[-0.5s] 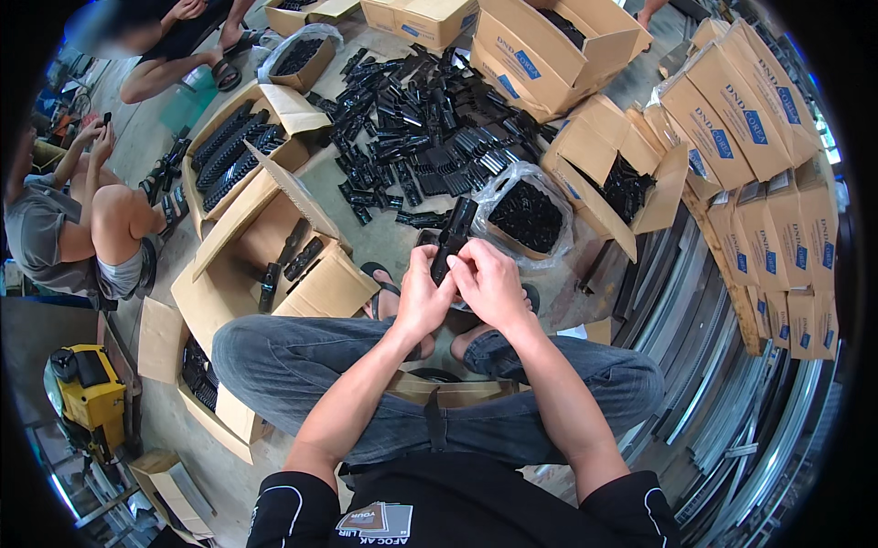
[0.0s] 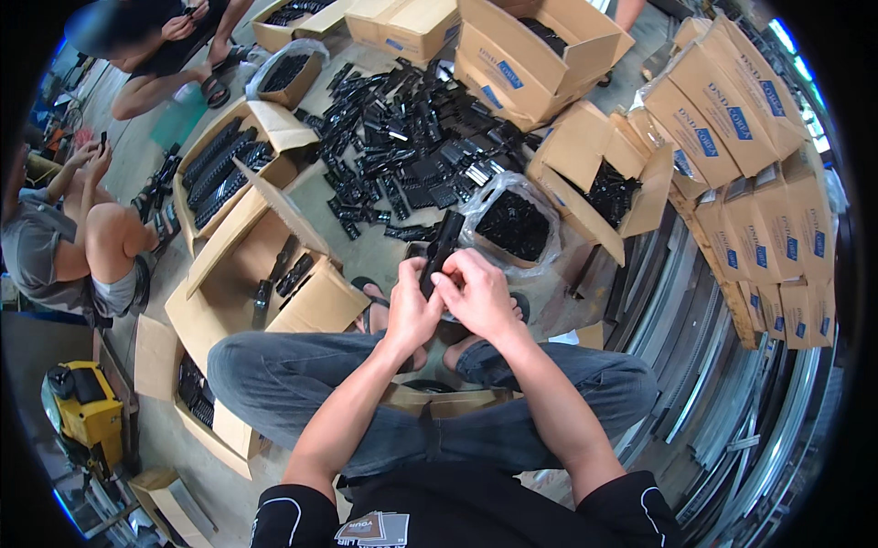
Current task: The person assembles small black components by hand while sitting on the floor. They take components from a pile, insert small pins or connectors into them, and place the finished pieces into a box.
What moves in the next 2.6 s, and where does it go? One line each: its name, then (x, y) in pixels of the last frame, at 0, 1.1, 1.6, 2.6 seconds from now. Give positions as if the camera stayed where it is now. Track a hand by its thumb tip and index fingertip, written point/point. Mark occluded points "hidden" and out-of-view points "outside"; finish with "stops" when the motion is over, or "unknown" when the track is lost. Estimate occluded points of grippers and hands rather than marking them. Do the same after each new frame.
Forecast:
long black hinge component: (440, 252) (448, 279) (448, 285) (420, 274)
left hand: (442, 285)/(420, 261) (435, 267)/(452, 276) (444, 277)/(451, 278) (411, 254)/(431, 259)
right hand: (437, 278)/(451, 275) (456, 256)/(456, 258) (455, 259)/(455, 268) (476, 240)/(464, 258)

